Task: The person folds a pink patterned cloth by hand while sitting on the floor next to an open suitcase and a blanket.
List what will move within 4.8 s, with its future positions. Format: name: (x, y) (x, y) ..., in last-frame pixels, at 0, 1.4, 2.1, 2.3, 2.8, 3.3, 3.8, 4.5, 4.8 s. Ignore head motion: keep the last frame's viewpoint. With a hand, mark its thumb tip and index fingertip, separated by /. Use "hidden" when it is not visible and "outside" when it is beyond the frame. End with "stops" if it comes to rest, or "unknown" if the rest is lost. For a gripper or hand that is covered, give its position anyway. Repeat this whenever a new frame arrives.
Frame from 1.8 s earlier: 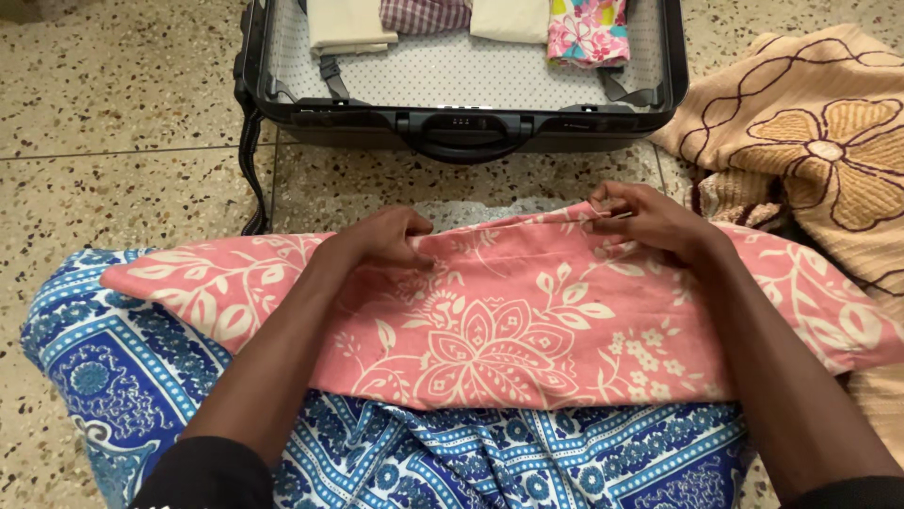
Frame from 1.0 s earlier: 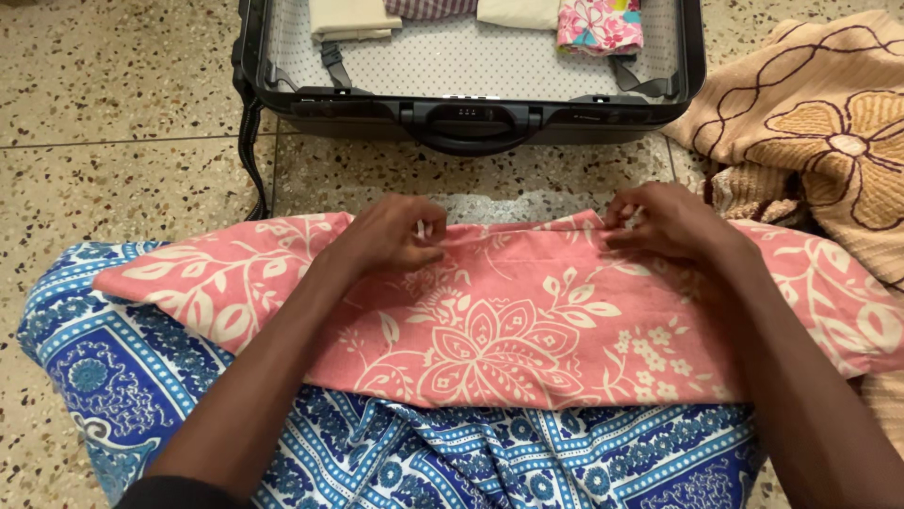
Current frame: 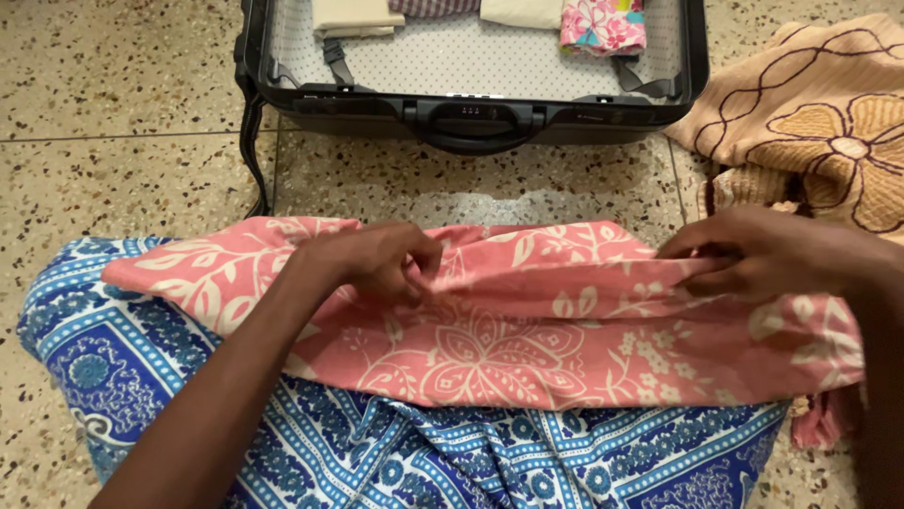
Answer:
pink floral patterned cloth: (494, 318) (532, 92) (491, 231) (491, 256) (506, 230) (490, 228) (481, 241) (482, 229) (482, 224)
left hand: (412, 295)/(409, 280) outside (153, 275)/(155, 262) (139, 295)/(153, 283) (197, 144)/(168, 151) (236, 142)/(233, 157) (269, 203)/(254, 209) (228, 215)/(221, 231) (246, 214)/(217, 222)
right hand: (692, 296)/(674, 279) (811, 112)/(816, 110) (863, 336)/(861, 330) (870, 341)/(870, 335) (813, 175)/(806, 175) (775, 148)/(762, 148) (729, 179)/(712, 180) (726, 209)/(720, 224) (735, 238)/(719, 236)

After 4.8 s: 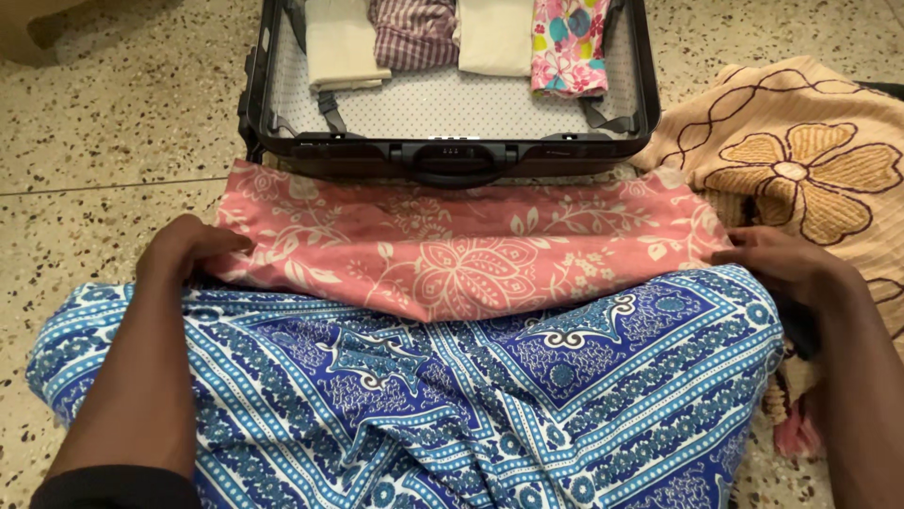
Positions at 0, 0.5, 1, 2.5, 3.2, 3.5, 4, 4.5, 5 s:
pink floral patterned cloth: (470, 252) (470, 257) (475, 249) (481, 168) (491, 254) (529, 340) (521, 339) (510, 336) (486, 337)
left hand: (244, 251)/(216, 260) (232, 250)/(218, 253) (219, 236)/(221, 215) (151, 137)/(144, 135) (129, 246)/(138, 229) (317, 263)/(314, 231) (710, 372)/(696, 298) (531, 327)/(511, 290) (449, 303)/(428, 278)
right hand: (708, 254)/(695, 253) (725, 240)/(715, 219) (748, 248)/(751, 207) (811, 150)/(805, 139) outside/(883, 304) outside/(881, 433) (845, 368)/outside (710, 336)/(737, 289) (784, 303)/(791, 296)

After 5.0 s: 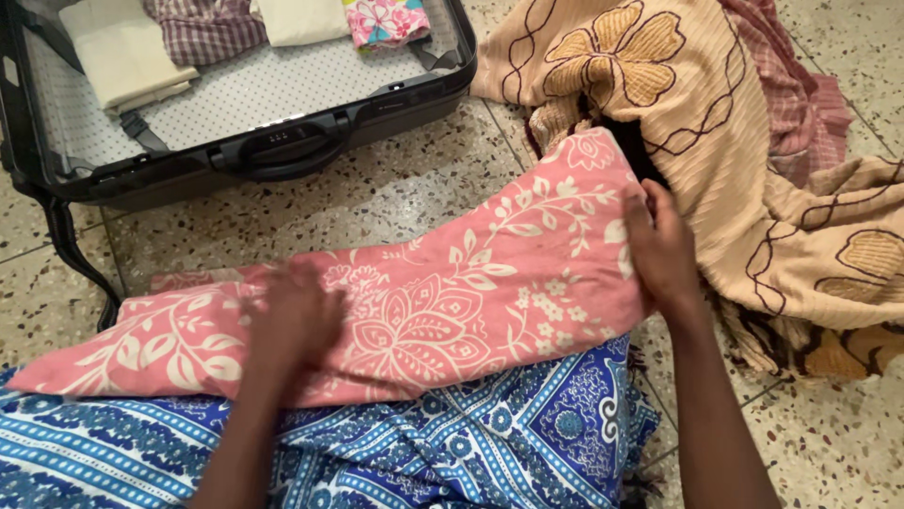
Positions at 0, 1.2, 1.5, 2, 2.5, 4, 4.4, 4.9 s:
pink floral patterned cloth: (388, 314) (393, 294) (394, 303) (393, 296) (383, 306) (395, 315) (385, 313) (379, 320)
left hand: (343, 294)/(315, 276) (347, 216)/(339, 213) (354, 229)/(345, 234) (347, 216)/(337, 221) (480, 238)/(464, 208) (313, 387)/(308, 332) (241, 383)/(250, 354) (161, 370)/(186, 345)
right hand: (628, 191)/(636, 184) (642, 130)/(661, 105) (640, 158)/(630, 165) (653, 136)/(640, 141) (573, 210)/(575, 177) (407, 393)/(378, 348) (441, 352)/(400, 331) (466, 356)/(413, 325)

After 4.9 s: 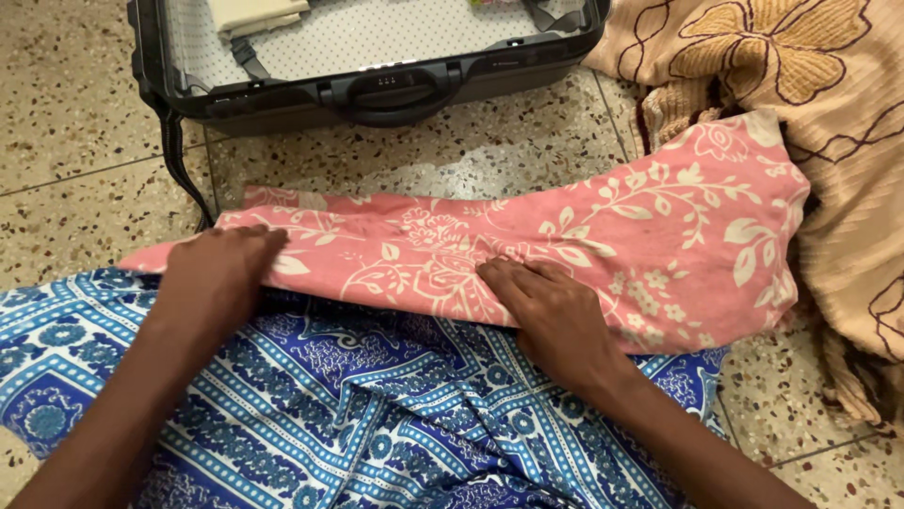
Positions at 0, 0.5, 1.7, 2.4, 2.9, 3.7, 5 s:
pink floral patterned cloth: (452, 257) (457, 262) (450, 264) (469, 265) (462, 269) stops
left hand: (250, 263)/(273, 247) (180, 300)/(220, 230) (589, 228)/(570, 186) (580, 144)/(571, 141) (582, 169)/(567, 176) (663, 126)/(632, 155) (769, 111)/(733, 109)
right hand: (532, 309)/(488, 266) (526, 321)/(488, 271) (766, 168)/(771, 163) (770, 156)/(762, 159) (768, 167)/(757, 175) (767, 159)/(728, 171) (797, 263)/(792, 269)

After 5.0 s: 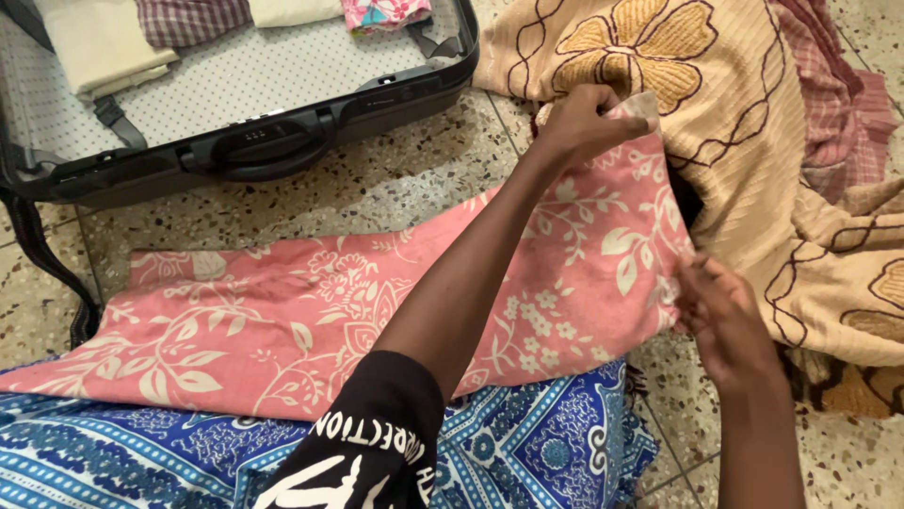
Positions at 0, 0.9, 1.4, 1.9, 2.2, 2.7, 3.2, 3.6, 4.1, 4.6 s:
pink floral patterned cloth: (381, 314) (403, 309) (413, 315) (443, 308) (458, 303) (485, 286) (478, 287) (445, 296) (443, 308) (429, 305)
left hand: (639, 126)/(609, 126) (614, 119)/(602, 125) (605, 120)/(600, 112) (598, 111)/(594, 116) (593, 103)/(587, 94) (601, 116)/(601, 91) (671, 235)/(661, 185) (658, 296)/(650, 214) (627, 188)/(613, 216) (610, 213)/(574, 180)
right hand: (687, 265)/(685, 268) (722, 282)/(733, 272) (711, 275)/(707, 265) (684, 242)/(672, 238) (655, 222)/(641, 227) (666, 226)/(659, 220) (681, 228)/(693, 216) (652, 243)/(656, 239) (626, 246)/(643, 216) (666, 192)/(659, 181)

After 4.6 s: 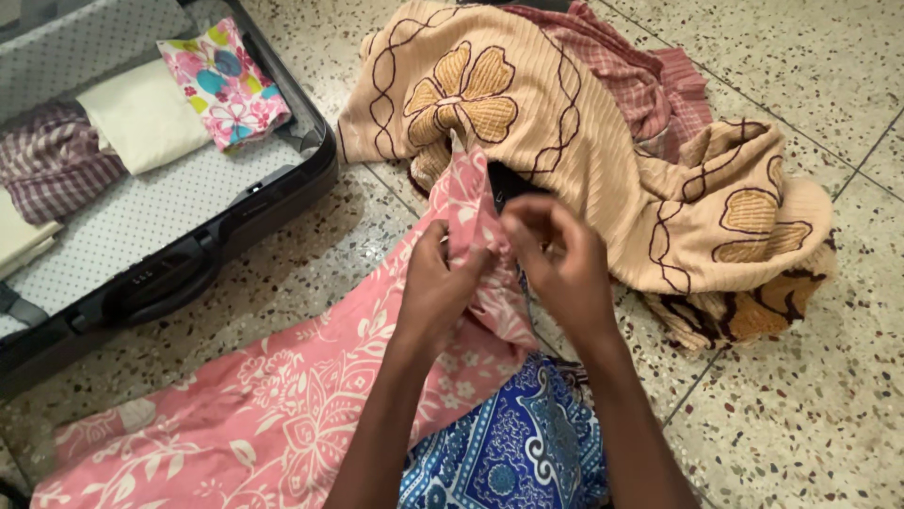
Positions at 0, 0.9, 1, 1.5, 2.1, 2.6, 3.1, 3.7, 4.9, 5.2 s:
pink floral patterned cloth: (332, 393) (329, 381) (331, 379) (333, 381) (322, 380) (316, 391) (281, 403) (255, 441) (265, 425) (264, 430)
left hand: (484, 249)/(451, 225) (500, 270)/(479, 246) (502, 273)/(483, 252) (533, 272)/(518, 247) (474, 176)/(425, 189) (430, 184)/(405, 178) (369, 232)/(369, 226) (366, 242)/(346, 237) (373, 207)/(389, 247) (367, 215)/(389, 266)
right hand: (503, 229)/(506, 215) (455, 204)/(463, 159) (450, 203)/(468, 152) (487, 217)/(479, 173) (492, 243)/(484, 200) (514, 295)/(509, 249) (431, 403)/(412, 376) (399, 453)/(398, 422) (436, 320)/(466, 317) (434, 322)/(464, 314)

